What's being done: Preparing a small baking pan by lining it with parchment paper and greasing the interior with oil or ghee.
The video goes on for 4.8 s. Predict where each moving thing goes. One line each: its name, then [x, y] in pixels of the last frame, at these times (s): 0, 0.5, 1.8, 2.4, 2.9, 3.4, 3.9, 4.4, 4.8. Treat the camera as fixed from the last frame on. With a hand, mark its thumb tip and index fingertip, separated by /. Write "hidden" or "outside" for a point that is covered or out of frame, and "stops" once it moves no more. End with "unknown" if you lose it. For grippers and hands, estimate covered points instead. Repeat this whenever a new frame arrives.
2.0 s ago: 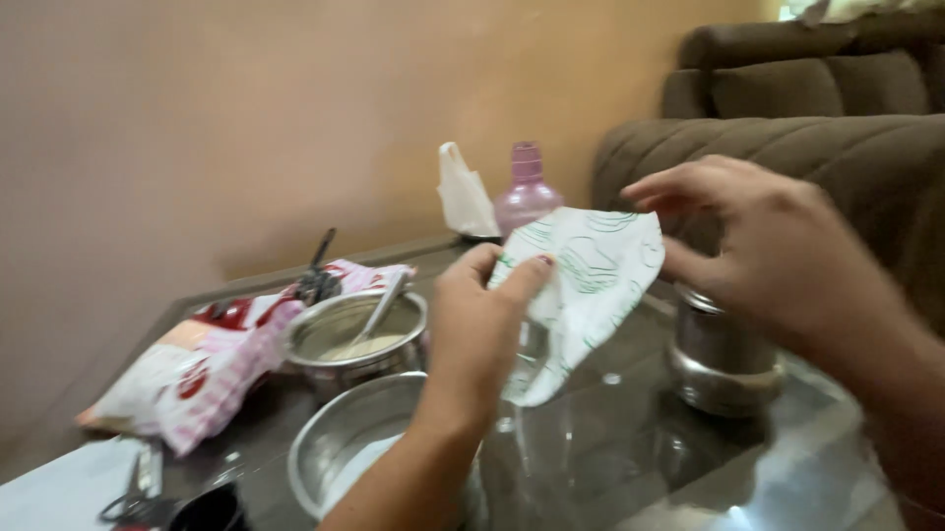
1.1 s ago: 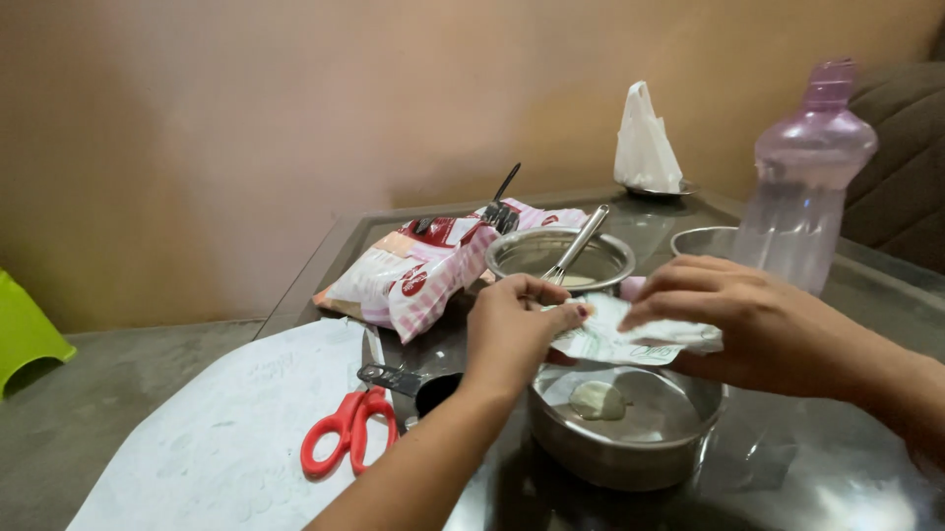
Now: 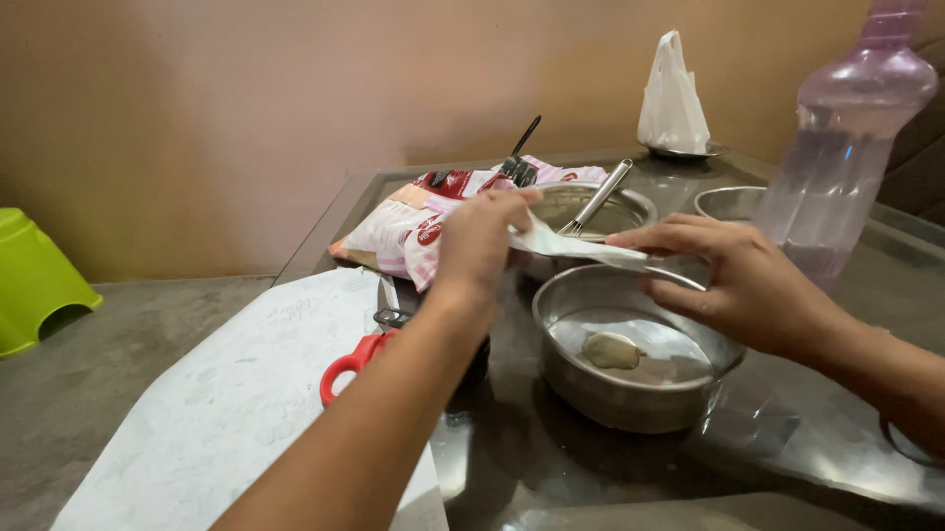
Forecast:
round parchment paper with green print: [569, 245] [524, 348] [457, 292] [459, 297] [453, 300] stops
left hand: [520, 212]/[534, 198] [537, 268]/[529, 271] [548, 290]/[551, 289] [550, 297]/[551, 296] [542, 297]/[546, 296] [546, 296]/[547, 296] [547, 300]/[550, 299] [545, 297]/[546, 297] [536, 299]/[538, 299]
right hand: [648, 286]/[622, 248] [647, 328]/[603, 339] [662, 336]/[640, 355] [606, 351]/[587, 339] [695, 385]/[669, 369] [613, 348]/[586, 348] [697, 350]/[630, 336] [675, 397]/[654, 391] [701, 409]/[703, 403]

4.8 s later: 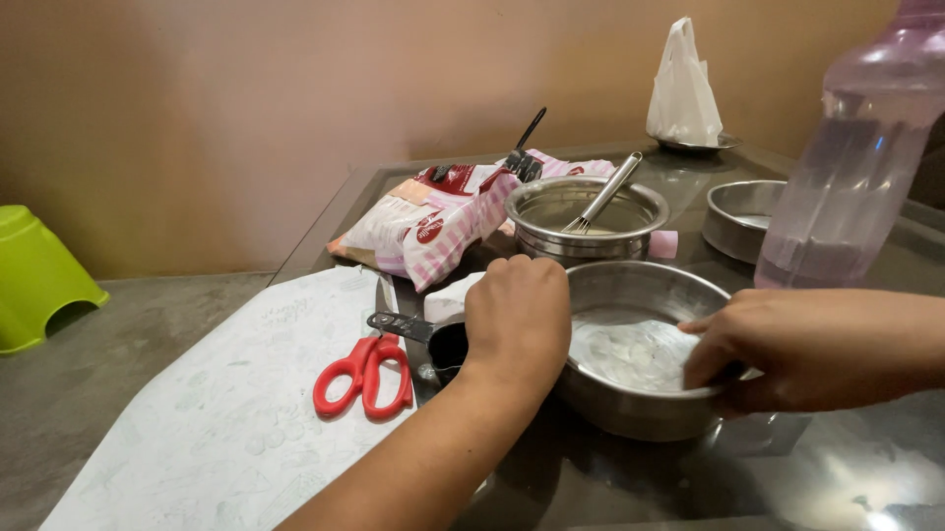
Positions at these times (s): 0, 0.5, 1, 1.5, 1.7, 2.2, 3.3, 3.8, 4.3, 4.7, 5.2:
right hand: [712, 414]/[714, 408] [714, 411]/[727, 400] [732, 403]/[721, 398] [757, 384]/[704, 351] [757, 366]/[719, 373] [710, 426]/[711, 412] [626, 379]/[593, 375] [693, 362]/[703, 371] [744, 405]/[725, 397] [613, 434]/[602, 393] [620, 344]/[624, 331]

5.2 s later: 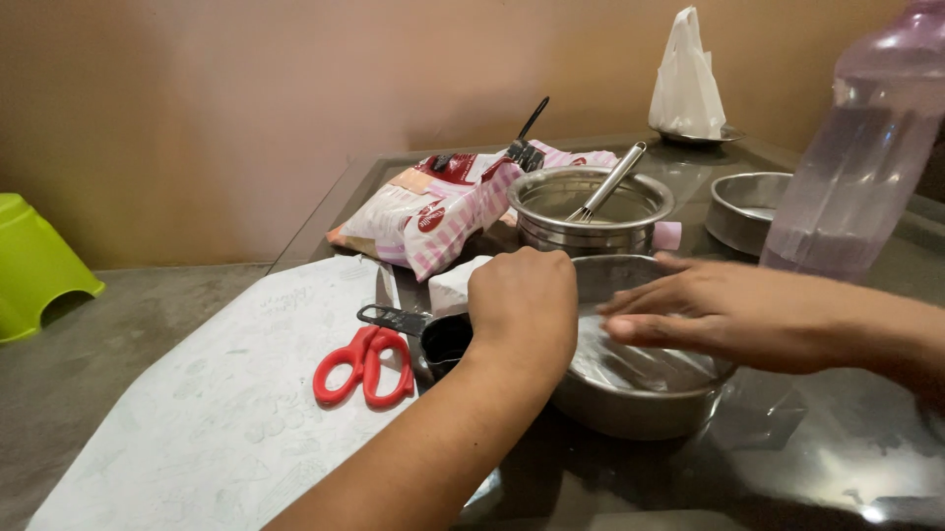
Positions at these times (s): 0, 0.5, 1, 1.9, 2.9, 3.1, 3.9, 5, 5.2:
round steel baking pan: [642, 348] [639, 346] [639, 344] [624, 342] stops
right hand: [625, 337]/[628, 324] [647, 348]/[634, 361] [728, 357]/[732, 353] [619, 351]/[592, 355] [682, 294]/[700, 328] [635, 291]/[616, 338] [623, 351]/[593, 356] [716, 387]/[703, 379] [708, 391]/[716, 395]

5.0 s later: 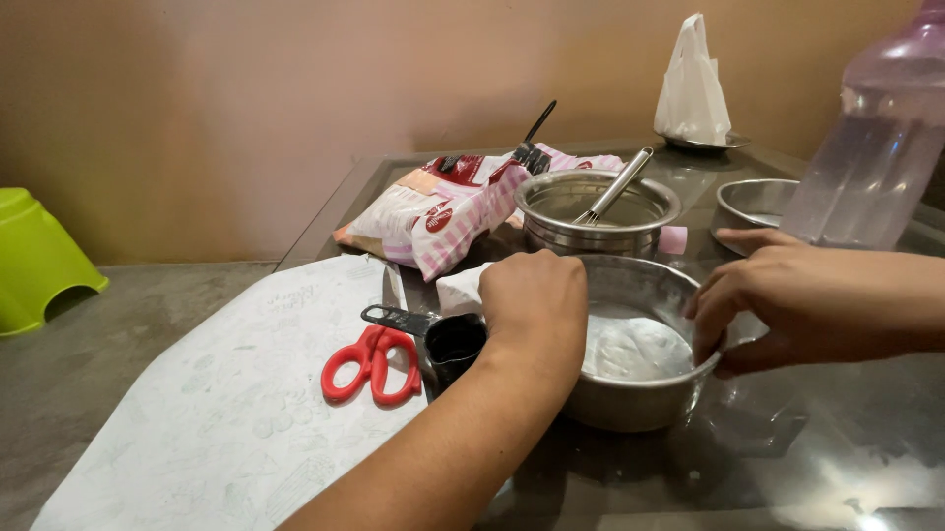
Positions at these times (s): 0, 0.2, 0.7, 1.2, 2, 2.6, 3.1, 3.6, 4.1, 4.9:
round parchment paper with green print: [459, 289] [455, 294] [453, 296] [455, 296] [450, 297] [440, 303] [439, 312] [440, 313] [505, 327] [635, 356]
round steel baking pan: [629, 344] [630, 349] [629, 352] [630, 351] [631, 352] [635, 361] stops
left hand: [546, 300]/[555, 306] [544, 297]/[552, 303] [538, 303]/[547, 309] [542, 301]/[549, 306] [538, 300]/[545, 305] [533, 305]/[538, 307] [536, 296]/[534, 297] [536, 286]/[534, 291] [579, 230]/[576, 236] [556, 326]/[602, 322]
right hand: [718, 391]/[704, 383] [709, 395]/[717, 399] [715, 425]/[703, 409] [715, 412]/[708, 412] [706, 424]/[710, 425] [682, 440]/[715, 435] [640, 354]/[649, 371] [626, 364]/[581, 341] [636, 292]/[618, 231] [697, 368]/[666, 361]

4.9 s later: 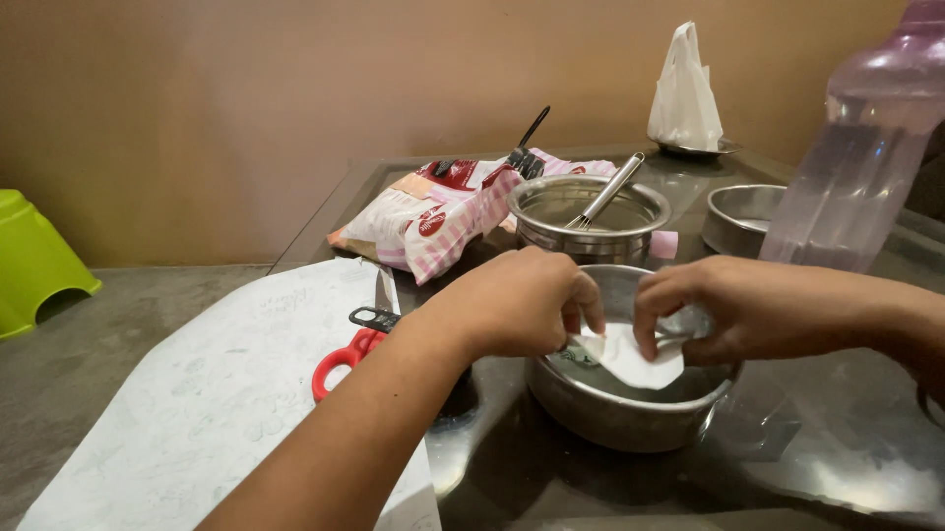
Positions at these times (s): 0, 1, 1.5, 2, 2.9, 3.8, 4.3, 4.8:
round parchment paper with green print: [628, 355] [609, 367] [616, 335] [618, 328] [627, 367] [613, 378] [620, 373] [610, 375]
left hand: [550, 326]/[595, 323] [554, 322]/[567, 315] [599, 285]/[575, 290] [567, 255]/[560, 230] [567, 326]/[566, 310] [560, 354]/[544, 327] [566, 345]/[547, 327] [552, 345]/[544, 323]
right hand: [688, 368]/[658, 360] [633, 362]/[616, 337] [645, 319]/[623, 285] [643, 302]/[642, 288] [660, 366]/[634, 341] [659, 419]/[576, 364] [658, 414]/[580, 342] [624, 408]/[590, 360]

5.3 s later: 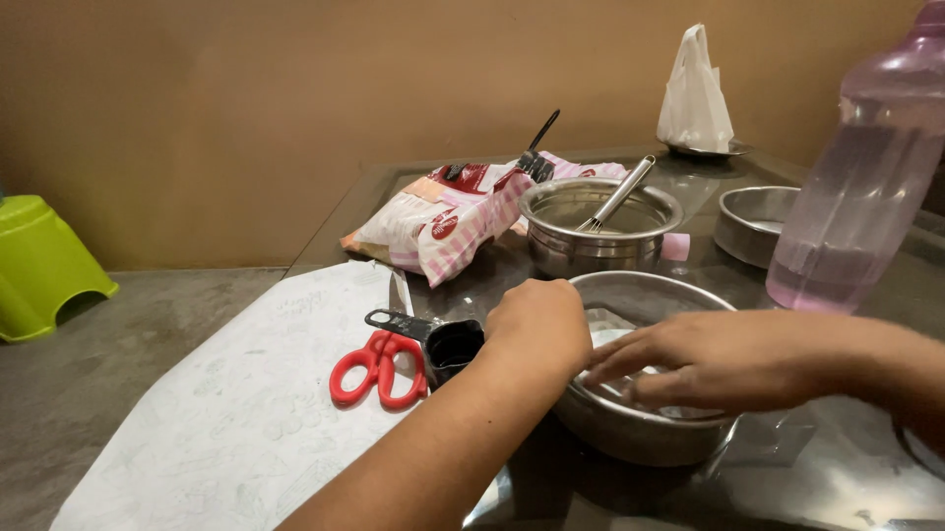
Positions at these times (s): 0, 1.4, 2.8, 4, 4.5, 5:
left hand: [570, 342]/[559, 324] [561, 335]/[556, 320] [561, 337]/[555, 322] [573, 337]/[557, 318] [573, 333]/[559, 309] [598, 301]/[592, 266]
right hand: [646, 396]/[608, 375] [656, 382]/[656, 376] [628, 352]/[605, 319] [635, 383]/[589, 338] [623, 373]/[590, 329] [643, 297]/[638, 262]

